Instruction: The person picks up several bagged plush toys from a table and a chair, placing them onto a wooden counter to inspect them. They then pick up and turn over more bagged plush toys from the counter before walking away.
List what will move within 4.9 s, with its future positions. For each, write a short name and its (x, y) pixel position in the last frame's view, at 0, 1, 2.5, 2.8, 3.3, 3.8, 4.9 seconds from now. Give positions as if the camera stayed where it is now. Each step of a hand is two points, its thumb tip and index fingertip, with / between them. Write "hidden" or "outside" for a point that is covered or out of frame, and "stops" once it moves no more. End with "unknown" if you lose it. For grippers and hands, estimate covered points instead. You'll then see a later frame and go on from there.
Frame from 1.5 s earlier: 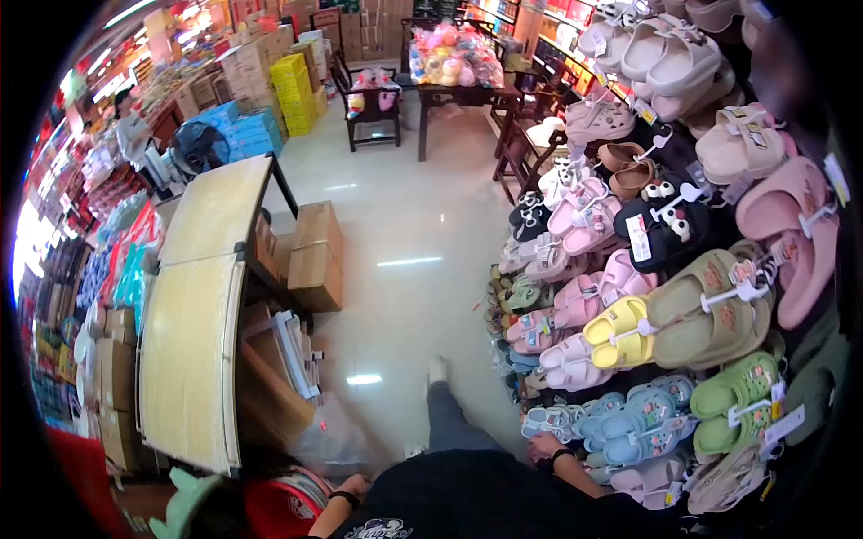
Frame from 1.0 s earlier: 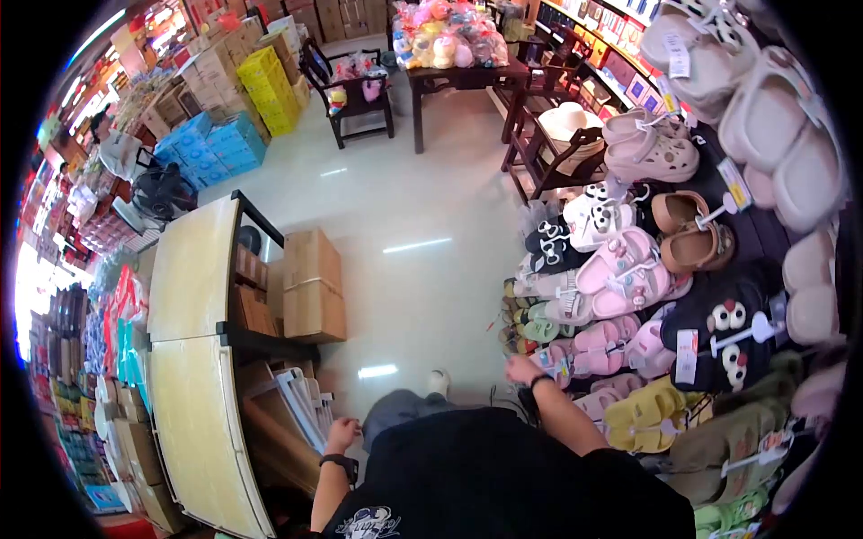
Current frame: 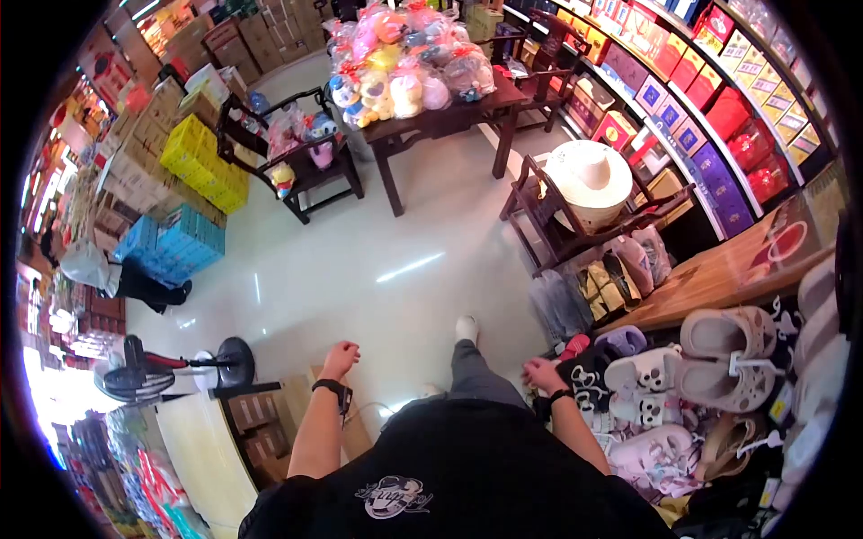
bag of yellow and pale pink plush toys: (419, 93) (419, 93) (416, 73) (413, 67) (406, 90) (394, 99) (419, 245)
left hand: (355, 346)/(358, 347) (368, 210)/(371, 215) (408, 52)/(405, 53) (404, 53)/(403, 51) (372, 83)/(367, 86) (398, 116)/(382, 121) (441, 249)/(406, 282)
right hand: (525, 365)/(522, 368) (488, 213)/(490, 220) (436, 63)/(433, 62) (415, 56)/(408, 50) (404, 61)/(395, 59) (402, 63)/(394, 67) (422, 201)/(412, 215)

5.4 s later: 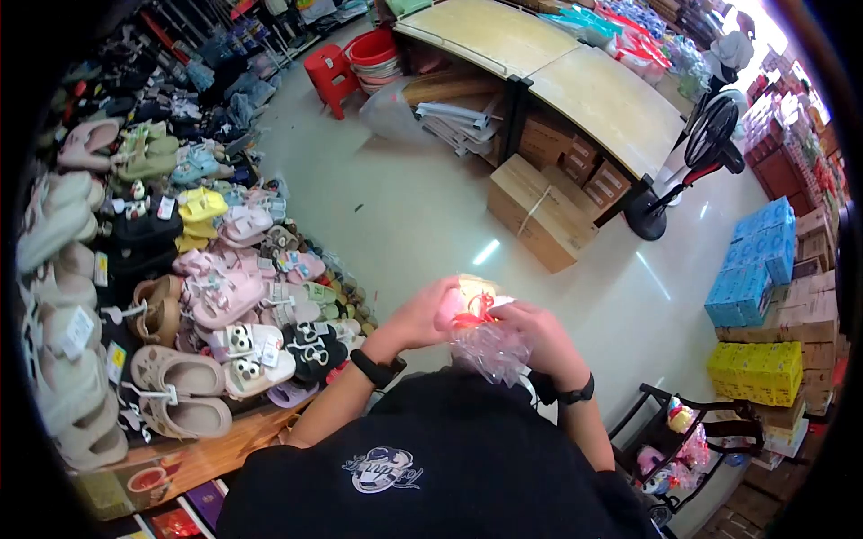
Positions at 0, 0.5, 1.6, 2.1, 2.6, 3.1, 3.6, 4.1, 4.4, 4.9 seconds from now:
bag of yellow and pale pink plush toys: (481, 323) (493, 244) (447, 89) (373, 87) (323, 73) (336, 51) (359, 18) outside outside outside
left hand: (461, 332)/(459, 284) (481, 254)/(488, 221) (442, 84)/(443, 81) (363, 80)/(363, 70) (318, 70)/(316, 64) (327, 49)/(328, 42) (341, 26)/(346, 14) outside outside outside
right hand: (499, 337)/(494, 316) (499, 248)/(496, 231) (439, 71)/(438, 57) (379, 75)/(369, 69) (325, 60)/(324, 62) (342, 39)/(344, 38) (364, 4)/(365, 3) outside outside outside

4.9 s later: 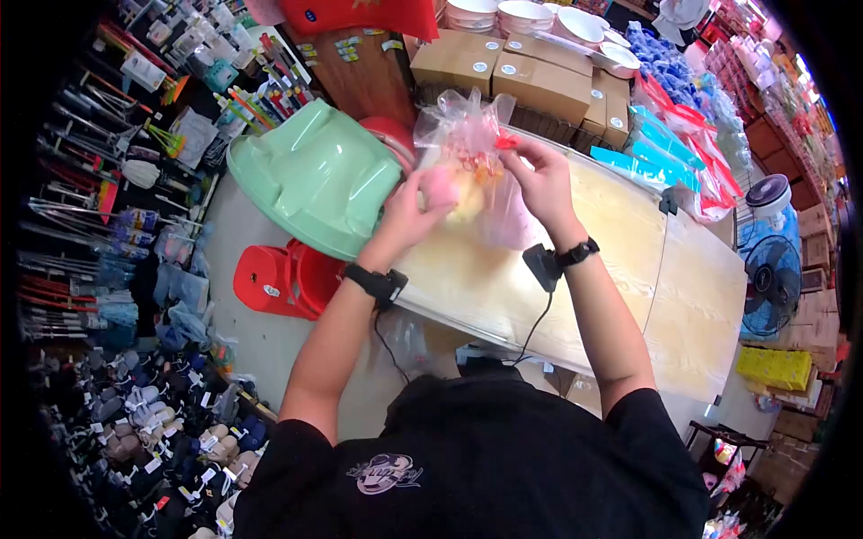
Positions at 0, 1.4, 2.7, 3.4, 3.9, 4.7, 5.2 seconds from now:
bag of yellow and pale pink plush toys: (473, 181) (484, 113) stops
left hand: (450, 206)/(431, 170) (454, 155)/(420, 126) (440, 183)/(426, 163) (372, 372)/(373, 372) (336, 398)/(338, 400) (394, 401)/(390, 403) (475, 451)/(471, 444)
right hand: (503, 155)/(501, 146) (502, 174)/(532, 148) (507, 163)/(531, 148) (484, 322)/(489, 321) (475, 355)/(482, 336) (477, 485)/(475, 485) (504, 525)/(502, 521)

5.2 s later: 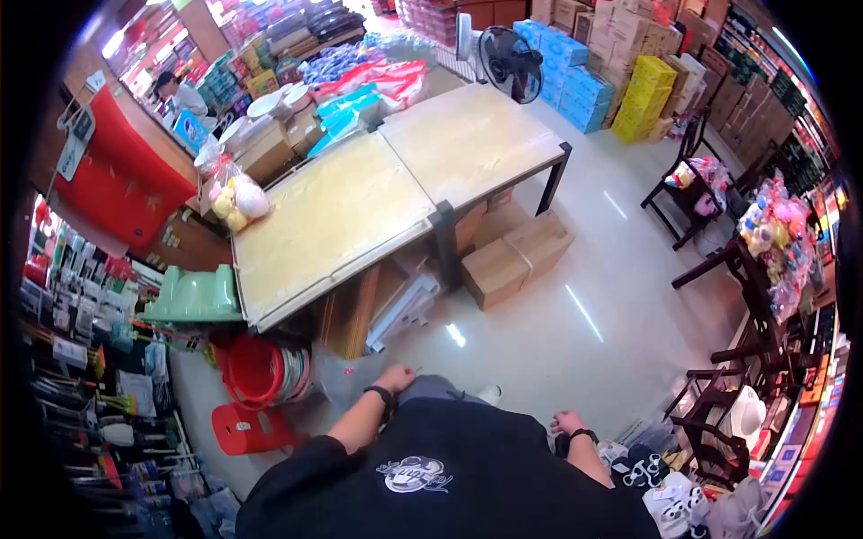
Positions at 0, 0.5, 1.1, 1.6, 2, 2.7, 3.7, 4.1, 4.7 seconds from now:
left hand: (415, 375)/(412, 377) (429, 369)/(422, 374) (511, 267)/(507, 272) (548, 266)/(540, 271) (567, 261)/(560, 261) (647, 258)/(640, 259) (682, 255)/(677, 256) (688, 252)/(686, 254) (744, 216)/(741, 217)
right hand: (554, 418)/(552, 419) (546, 403)/(550, 405) (592, 340)/(590, 343) (594, 407)/(595, 412) (667, 315)/(664, 318) (654, 404)/(647, 405) (737, 329)/(732, 332) (735, 338)/(730, 341) (766, 280)/(763, 280)

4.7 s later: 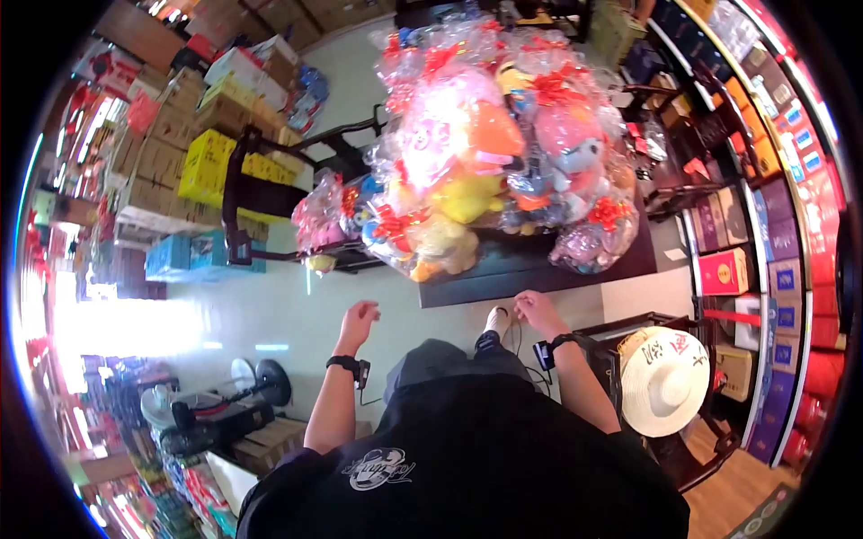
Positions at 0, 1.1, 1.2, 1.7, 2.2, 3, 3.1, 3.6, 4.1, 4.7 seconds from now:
bag with Donald Duck and yellow bear plush: (421, 241) (413, 263) (409, 264) (388, 264) (395, 329) (342, 518) (343, 536) outside outside outside
left hand: (374, 310)/(377, 305) (379, 278)/(371, 251) (377, 279)/(368, 253) (352, 280)/(346, 266) (364, 364)/(364, 355) outside/(347, 535) outside outside outside outside
right hand: (518, 301)/(515, 302) (448, 288)/(453, 260) (441, 287)/(443, 260) (434, 269)/(428, 251) (437, 299)/(428, 291) (334, 512)/(332, 506) (330, 534)/(329, 528) outside outside outside

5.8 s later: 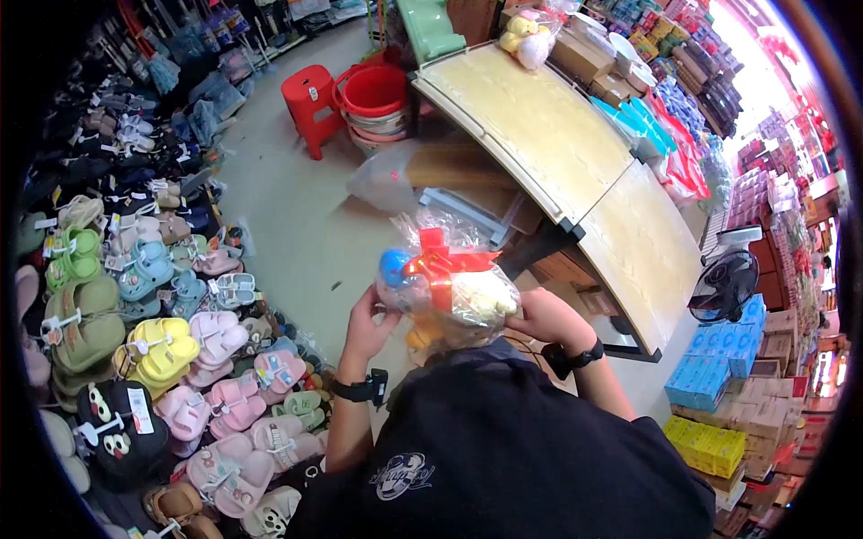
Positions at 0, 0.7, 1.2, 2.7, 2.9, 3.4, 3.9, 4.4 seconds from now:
bag with Donald Duck and yellow bear plush: (448, 290) (446, 161) (535, 113) (488, 284) (428, 326) (355, 386) (394, 315) (474, 177)
left hand: (399, 310)/(392, 286) (408, 184)/(398, 164) (499, 108)/(496, 85) (488, 211)/(518, 229) (447, 265)/(477, 282) (378, 330)/(410, 354) (392, 249)/(433, 265) (450, 124)/(480, 131)
right hand: (506, 319)/(512, 311) (505, 190)/(510, 189) (565, 150)/(562, 140) (450, 340)/(461, 341) (375, 369)/(391, 373) (297, 397)/(313, 410) (346, 357)/(360, 367) (439, 232)/(456, 241)

